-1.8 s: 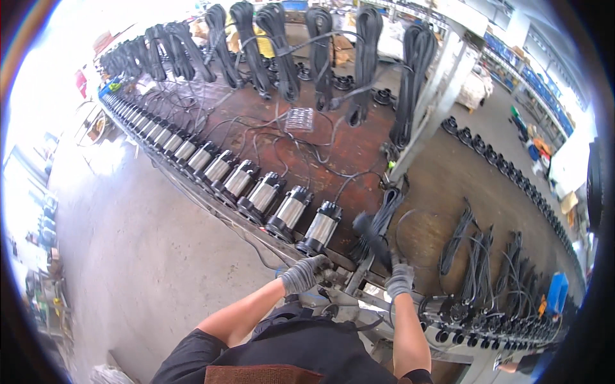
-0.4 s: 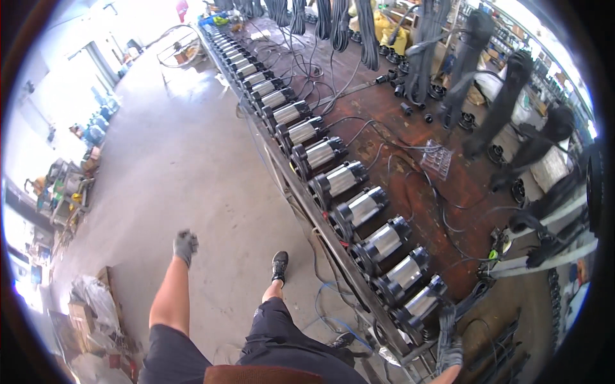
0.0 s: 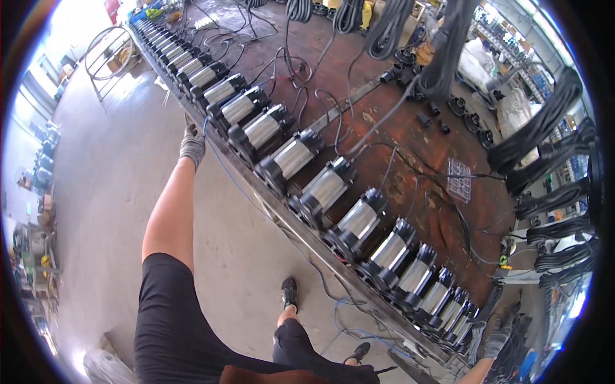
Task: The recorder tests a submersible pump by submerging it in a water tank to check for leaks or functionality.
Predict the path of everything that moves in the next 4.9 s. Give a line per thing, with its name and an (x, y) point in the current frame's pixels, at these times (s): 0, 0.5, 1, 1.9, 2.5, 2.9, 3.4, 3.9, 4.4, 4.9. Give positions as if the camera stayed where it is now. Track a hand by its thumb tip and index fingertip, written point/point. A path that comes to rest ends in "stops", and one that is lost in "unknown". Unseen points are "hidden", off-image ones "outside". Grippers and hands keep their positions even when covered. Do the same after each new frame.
coiled black power cable: (478, 336) (478, 340) (478, 340) (484, 348) (480, 342) (482, 345) (480, 344) (474, 343) (472, 341) (472, 339)
blue and red test lead with clips: (206, 130) (216, 62) (365, 248) (466, 358) (463, 355) (474, 346) (474, 340) (470, 338) (456, 344) (450, 347)
left hand: (201, 135)/(193, 125) (191, 83)/(197, 82) (290, 320)/(302, 308) (459, 373)/(454, 359) (462, 365)/(464, 351) (475, 348)/(487, 336) (474, 345)/(486, 333) (473, 341)/(482, 330) (470, 335)/(480, 321) (474, 330)/(479, 320)
right hand: (497, 319)/(507, 309) (426, 291)/(429, 283) (320, 288)/(309, 282) (471, 338)/(475, 331) (488, 330)/(487, 326) (488, 345)/(485, 342) (487, 343)/(483, 337) (483, 341)/(480, 332) (483, 349)/(486, 344) outside

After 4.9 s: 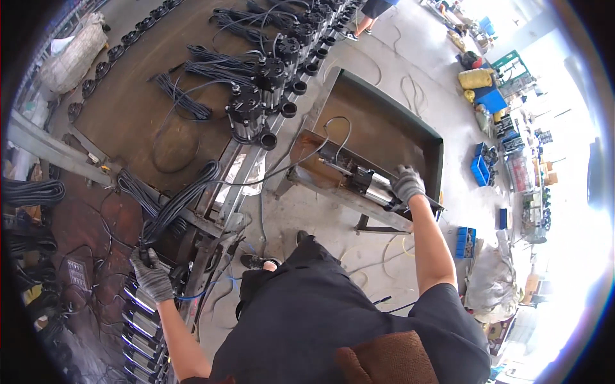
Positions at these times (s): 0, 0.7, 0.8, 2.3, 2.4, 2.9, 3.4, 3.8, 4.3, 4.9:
black and silver submersible pump: (378, 188) (369, 185) (370, 185) (373, 185) (372, 184) (371, 183) (371, 185) (372, 183) (358, 168) (373, 184)
blue and red test lead with clips: (176, 288) (186, 298) (186, 298) (178, 308) (179, 310) (171, 313) (169, 312) (150, 343) hidden hidden
left hand: (149, 252)/(139, 248) (141, 252)/(125, 258) (141, 252)/(126, 259) (139, 252)/(134, 255) (139, 250)/(132, 253) (146, 252)/(141, 254) (147, 253)/(143, 254) (116, 290)/(109, 283) unknown
right hand: (393, 178)/(397, 171) (390, 185)/(392, 182) (390, 185)/(391, 182) (387, 182)/(389, 178) (385, 181)/(389, 178) (392, 169)/(389, 178) (393, 167)/(387, 179) (392, 171)/(393, 172) (373, 151)/(373, 150) (366, 176)/(364, 174)

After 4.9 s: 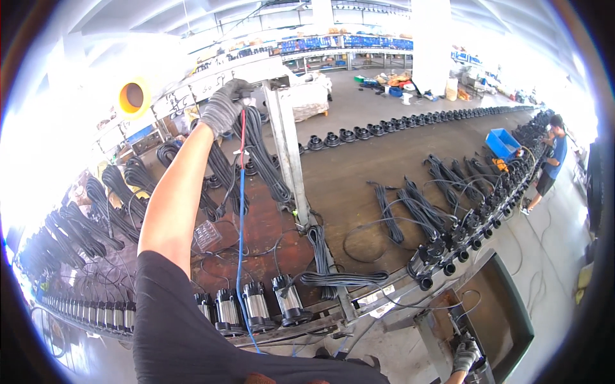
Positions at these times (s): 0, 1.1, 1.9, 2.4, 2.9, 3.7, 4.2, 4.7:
black and silver submersible pump: (465, 351) (473, 353) (477, 352) (525, 331) (500, 338) (488, 339) stops
blue and red test lead with clips: (243, 139) hidden (276, 200) stops
short metal rod: hidden hidden (468, 373) (507, 350) (488, 351) (472, 356) stops
short metal rod: hidden (454, 324) (447, 322) (512, 289) (490, 304) (480, 307) (479, 306) (473, 308)
right hand: (465, 342)/(465, 340) (482, 366)/(487, 362) (467, 383)/(472, 376) (502, 363)/(507, 358) (500, 359)/(494, 364) stops

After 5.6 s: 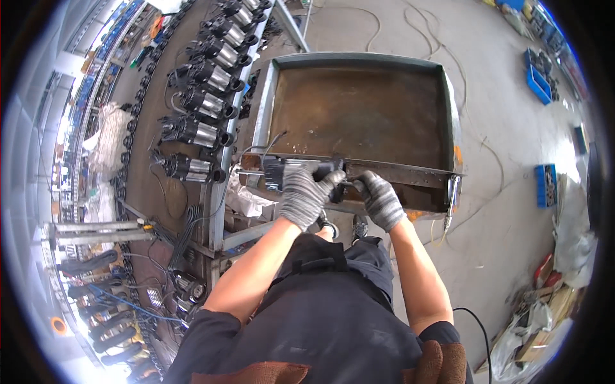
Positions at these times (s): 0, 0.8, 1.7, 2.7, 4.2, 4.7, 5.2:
black and silver submersible pump: (302, 178) (315, 185) (315, 185) (315, 185) (315, 185) (315, 185) (325, 185)
short metal rod: (352, 183) (378, 194) (377, 196) (379, 197) (378, 195) (446, 193) hidden
short metal rod: (250, 172) (271, 177) (272, 182) (272, 182) (265, 170) hidden hidden
left hand: (343, 173)/(328, 170) (260, 172)/(260, 169) (261, 176)/(265, 179) (261, 181)/(262, 177) (251, 167)/(254, 176) (270, 161)/(269, 157) (247, 154)/(254, 160)
right hand: (359, 182)/(359, 179) (385, 205)/(378, 202) (382, 185)/(381, 197) (375, 197)/(377, 195) (370, 195)/(370, 192) (445, 204)/(448, 200) (415, 195)/(418, 191)

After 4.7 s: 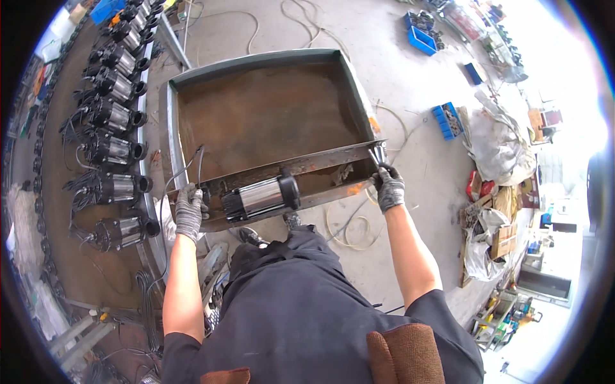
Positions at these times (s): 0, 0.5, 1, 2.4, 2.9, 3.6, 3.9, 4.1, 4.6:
black and silver submersible pump: (261, 197) (281, 193) (314, 178) (308, 180) (268, 182) (258, 201) (166, 269) (145, 293) (148, 299)
coiled black power cable: (147, 302) (147, 302) (147, 302) (147, 302) (147, 302) (144, 319) outside hidden (72, 342)
left hand: (199, 192)/(195, 187) (191, 192)/(199, 195) (257, 162)/(270, 161) (237, 183)/(249, 178) (168, 239)/(175, 237) (137, 316)/(140, 311) outside unknown
right hand: (378, 169)/(379, 164) (353, 171)/(353, 166) (335, 176)/(334, 171) (322, 170)/(322, 160) (298, 169)/(287, 166) (277, 194)/(272, 193) (190, 260)/(183, 261) (166, 283)/(162, 283) (149, 293)/(158, 292)

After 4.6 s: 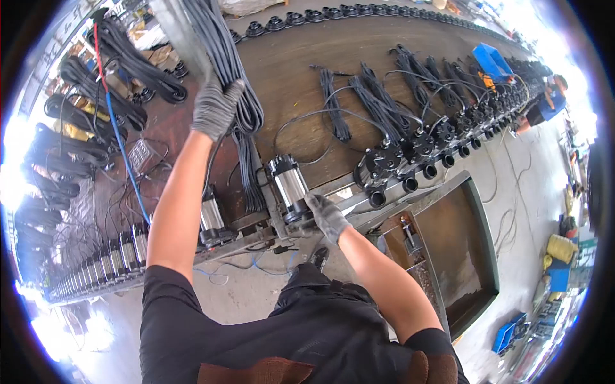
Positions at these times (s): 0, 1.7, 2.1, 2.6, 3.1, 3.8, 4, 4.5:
black and silver submersible pump: (380, 170) (424, 196) (447, 286) (407, 284) (410, 281) (408, 277) (407, 276) (397, 264)
coiled black power cable: (223, 62) (277, 105) stops
short metal rod: hidden hidden hidden hidden hidden (435, 333) (421, 314) (415, 308)
left hand: (240, 82)/(225, 67) (453, 203)/(440, 209) (495, 259)/(479, 271) (400, 240)/(392, 243) (403, 277)/(408, 255) (399, 275)/(411, 252) (397, 274)/(407, 251) (391, 256)/(393, 244)
right hand: (310, 197)/(305, 203) (413, 281)/(410, 274) (451, 316)/(458, 303) (430, 304)/(431, 301) (437, 318)/(437, 316) (430, 343)/(430, 339) (420, 323)/(422, 321) (423, 313)/(420, 312)

